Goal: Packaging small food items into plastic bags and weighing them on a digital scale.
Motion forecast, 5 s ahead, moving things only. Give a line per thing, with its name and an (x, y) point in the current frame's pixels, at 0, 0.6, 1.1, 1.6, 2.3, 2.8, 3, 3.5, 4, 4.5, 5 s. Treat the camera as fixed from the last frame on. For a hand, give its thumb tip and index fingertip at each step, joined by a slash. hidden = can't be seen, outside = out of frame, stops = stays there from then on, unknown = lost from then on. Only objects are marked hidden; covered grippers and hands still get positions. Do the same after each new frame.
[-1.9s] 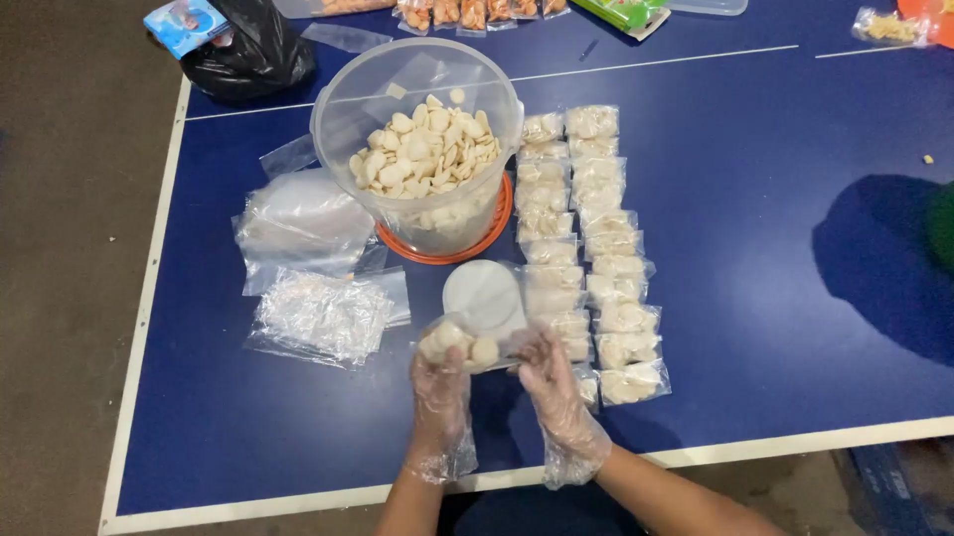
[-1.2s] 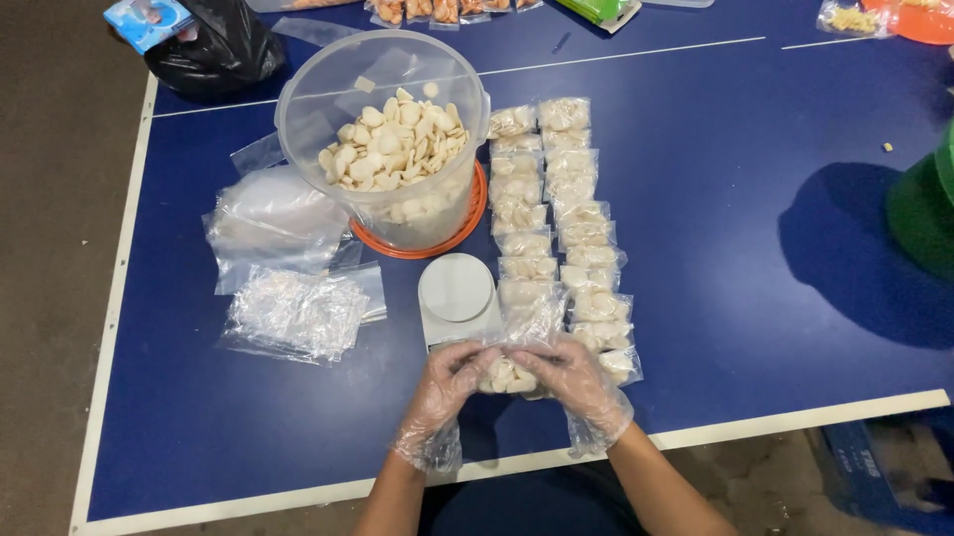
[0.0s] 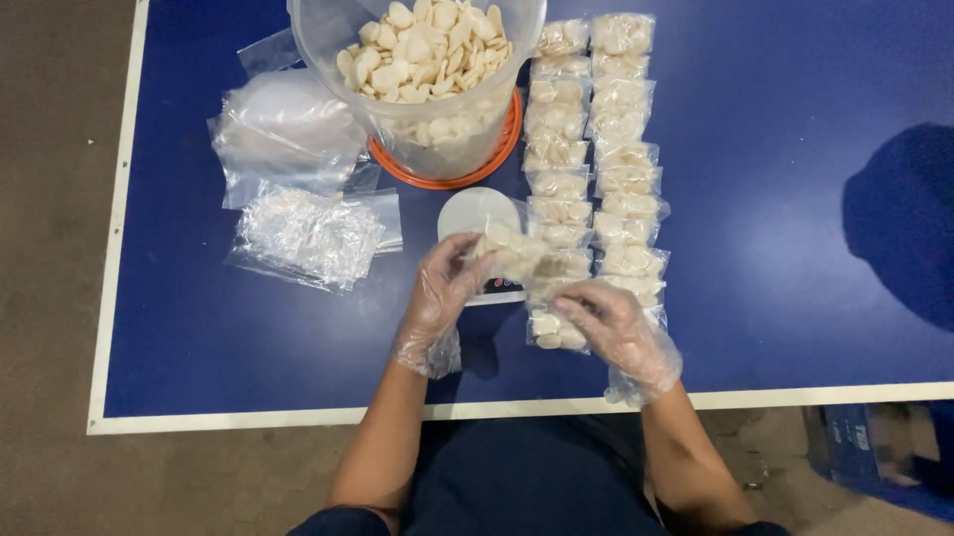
small clear bag filled with white crackers: (514, 256) (478, 224) (478, 224) (478, 224) (478, 224) (478, 224) (478, 224) (482, 225) (447, 217) (535, 273) (571, 266)
left hand: (499, 259)/(485, 234) (423, 234)/(407, 213) (385, 234)/(386, 232) (406, 237)/(409, 236) (410, 205)/(413, 212) (428, 204)/(427, 200) (438, 206)/(435, 200) (446, 207)/(440, 205) (421, 209)/(420, 211) (524, 237)/(530, 245) (586, 279)/(566, 255)
right hand: (549, 302)/(550, 300) (736, 238)/(718, 265) (725, 250)/(730, 290) (724, 253)/(728, 291) (724, 241)/(728, 279) (726, 232)/(730, 271) (724, 235)/(727, 274) (719, 235)/(716, 254) (725, 232)/(719, 249) (606, 323)/(600, 207) (565, 281)/(573, 257)

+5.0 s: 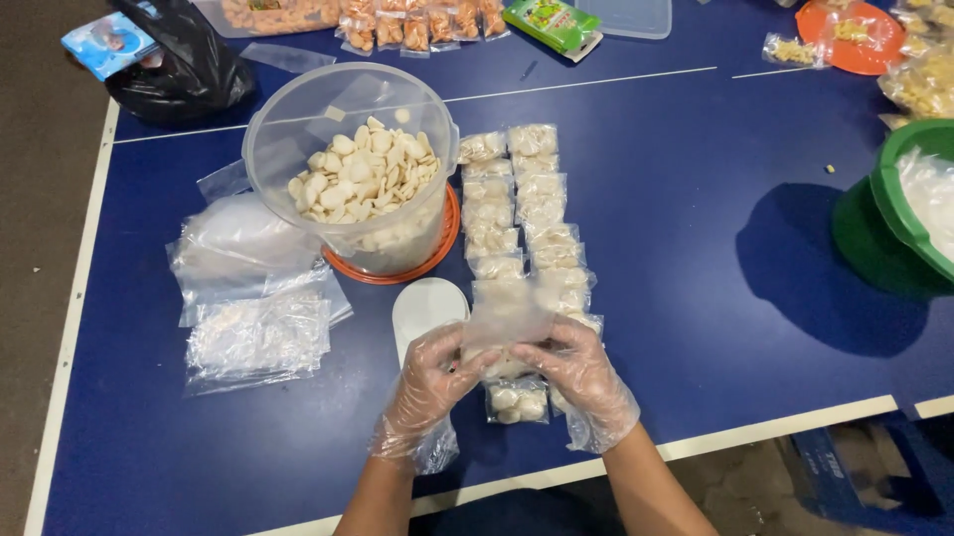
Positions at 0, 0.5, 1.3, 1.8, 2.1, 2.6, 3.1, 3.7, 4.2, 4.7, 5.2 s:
small clear bag filled with white crackers: (504, 342) (492, 353) (484, 377) (481, 392) (477, 393) (470, 392) (479, 385) (481, 380) (478, 373) (481, 373) (493, 363)
left hand: (513, 354)/(495, 335) (476, 354)/(491, 345) (478, 366)/(489, 358) (472, 366)/(484, 356) (465, 368)/(477, 356) (454, 371)/(470, 355) (487, 405)/(485, 349) (489, 398)/(489, 346) (488, 381)/(480, 363) (485, 379)/(483, 364) (498, 362)/(501, 369)
right hand: (501, 357)/(505, 334) (513, 349)/(506, 336) (521, 375)/(488, 350) (490, 367)/(480, 359) (511, 370)/(480, 357) (488, 380)/(477, 360) (502, 367)/(485, 364) (509, 363)/(490, 358) (507, 358)/(490, 356) (484, 388)/(478, 349) (493, 384)/(479, 339)

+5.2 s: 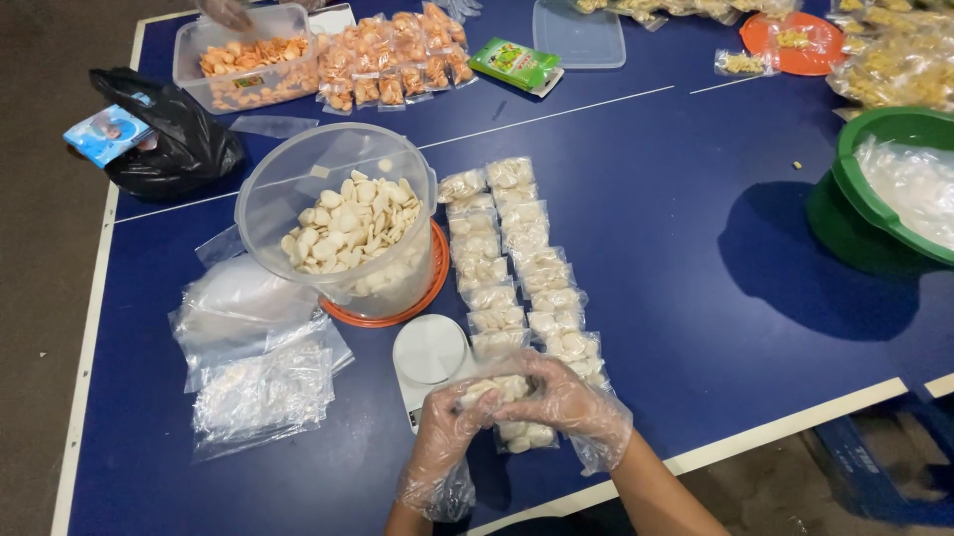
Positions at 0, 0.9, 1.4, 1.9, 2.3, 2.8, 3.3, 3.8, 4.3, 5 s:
small clear bag filled with white crackers: (493, 392) (504, 346) (494, 397) (484, 393) (500, 378) (484, 283) (469, 197) stops
left hand: (498, 391)/(503, 398) (509, 353)/(494, 327) (511, 418)/(494, 377) (514, 399)/(491, 373) (511, 391)/(492, 371) (384, 366)/(382, 355) (351, 380)/(369, 372) (351, 381)/(373, 375) (338, 362)/(334, 357) (282, 356)/(282, 351)
right hand: (495, 413)/(476, 370) (496, 363)/(506, 337) (495, 382)/(488, 373) (496, 416)/(494, 387) (496, 406)/(514, 356) (495, 291)/(495, 257) (476, 200)/(488, 177) (564, 179)/(571, 182) (640, 275)/(649, 289) (645, 292)/(652, 316)

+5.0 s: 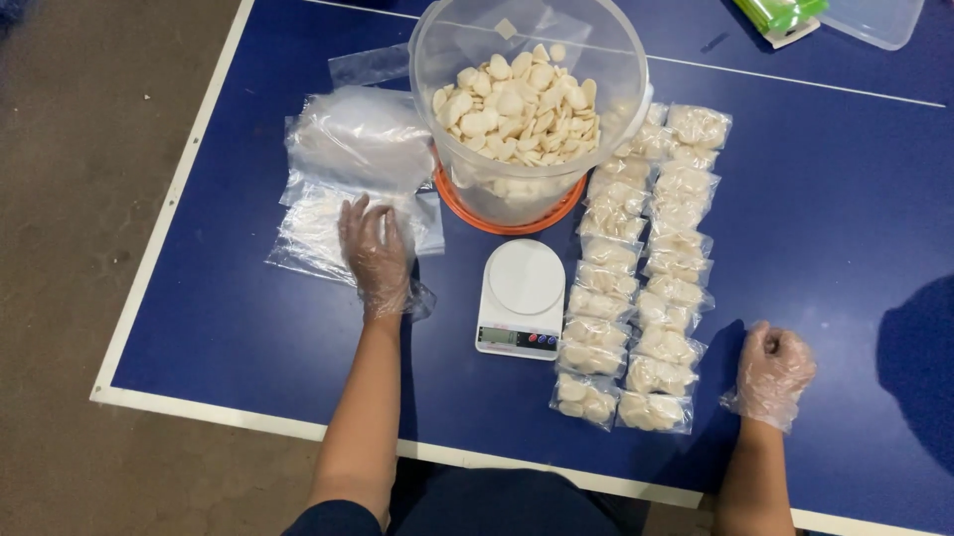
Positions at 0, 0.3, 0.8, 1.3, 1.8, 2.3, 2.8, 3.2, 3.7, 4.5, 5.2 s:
small clear plastic bag: (373, 231) (381, 233) (518, 295) (574, 359) (591, 353) (558, 377) (545, 414) (543, 435) (544, 437) (536, 446) (514, 349)
left hand: (386, 214)/(387, 209) (406, 225)/(399, 213) (495, 320)/(516, 276) (543, 307)/(622, 310) (607, 341)/(598, 333) (584, 323)/(574, 331) (582, 347)/(573, 376) (597, 384)/(610, 395) (563, 474)/(603, 427) (581, 487)/(604, 423) (531, 362)/(508, 306)
right hand: (770, 325)/(762, 351) (766, 323)/(756, 343) (808, 305)/(809, 304) (621, 322)/(630, 311) (626, 332)/(637, 304) (582, 346)/(579, 342) (583, 394)/(579, 394) (572, 460)/(539, 415) (568, 468)/(536, 436) (543, 465)/(550, 474) (517, 363)/(495, 336)

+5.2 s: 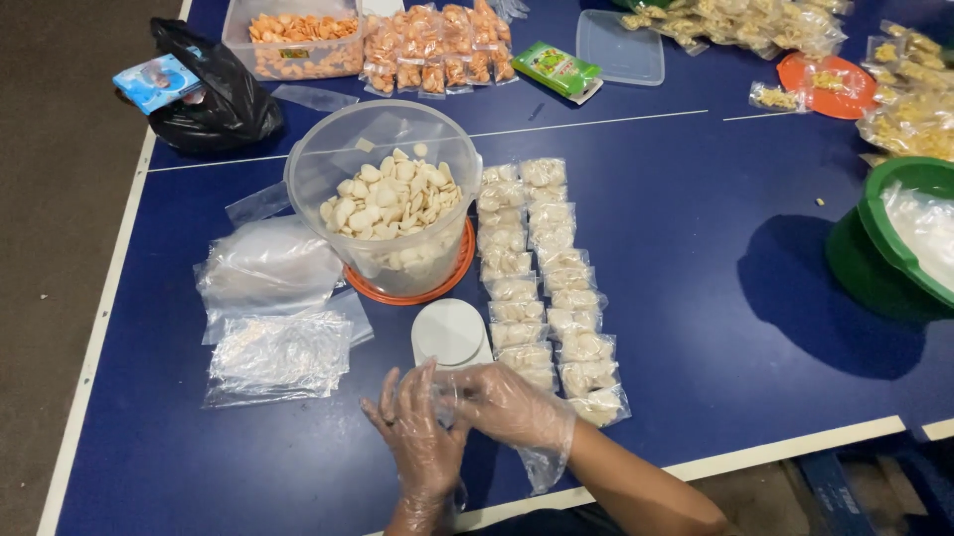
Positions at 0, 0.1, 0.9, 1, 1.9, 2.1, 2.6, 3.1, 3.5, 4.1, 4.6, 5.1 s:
small clear plastic bag: (443, 399) (433, 400) (369, 348) (372, 346) (384, 341) (385, 341) (390, 347) (409, 326) (436, 346) (391, 354) (392, 342) (395, 336)
handful of white crackers: hidden hidden hidden hidden (406, 169) (416, 164) (421, 184) (419, 290) (405, 320) (390, 354) (389, 340) (392, 335)
left hand: (471, 410)/(430, 365) (434, 395)/(418, 366) (381, 333)/(353, 323) (382, 331)/(362, 321) (397, 327)/(368, 316) (398, 329)/(371, 317) (393, 333)/(369, 321) (429, 316)/(393, 295) (462, 364)/(433, 318) (406, 343)/(378, 323) (403, 330)/(381, 316) (404, 321)/(380, 307)
right hand: (434, 402)/(414, 388) (453, 408)/(400, 388) (408, 211)/(406, 206) (413, 241)/(399, 200) (397, 189)/(377, 149) (415, 182)/(396, 144) (423, 190)/(417, 162) (431, 295)/(416, 279) (440, 354)/(433, 344) (401, 213)/(408, 208) (426, 223)/(405, 223) (392, 198)/(388, 194)

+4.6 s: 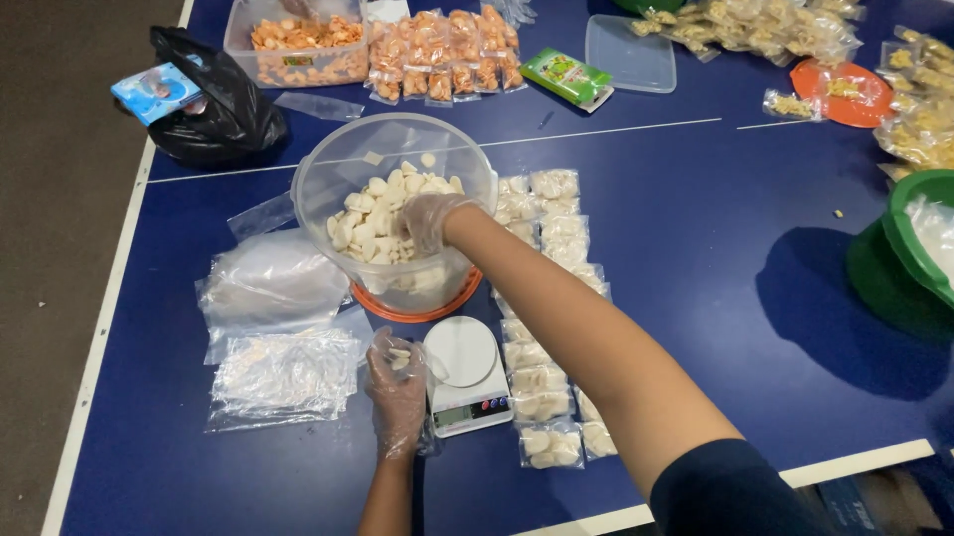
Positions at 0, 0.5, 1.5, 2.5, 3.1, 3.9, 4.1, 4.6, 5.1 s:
left hand: (413, 347)/(390, 334) (413, 337)/(388, 322) (424, 341)/(396, 322) (409, 337)/(390, 325) (422, 346)/(401, 329) (434, 361)/(422, 348) (429, 356)/(418, 345) (422, 348)/(411, 331) (418, 345)/(411, 334)
right hand: (438, 235)/(416, 236) (401, 209)/(396, 204) (409, 292)/(410, 283) (451, 416)/(439, 412) (411, 352)/(411, 342) (414, 376)/(425, 366) (424, 367)/(440, 353) (392, 233)/(357, 201) (408, 249)/(382, 248)

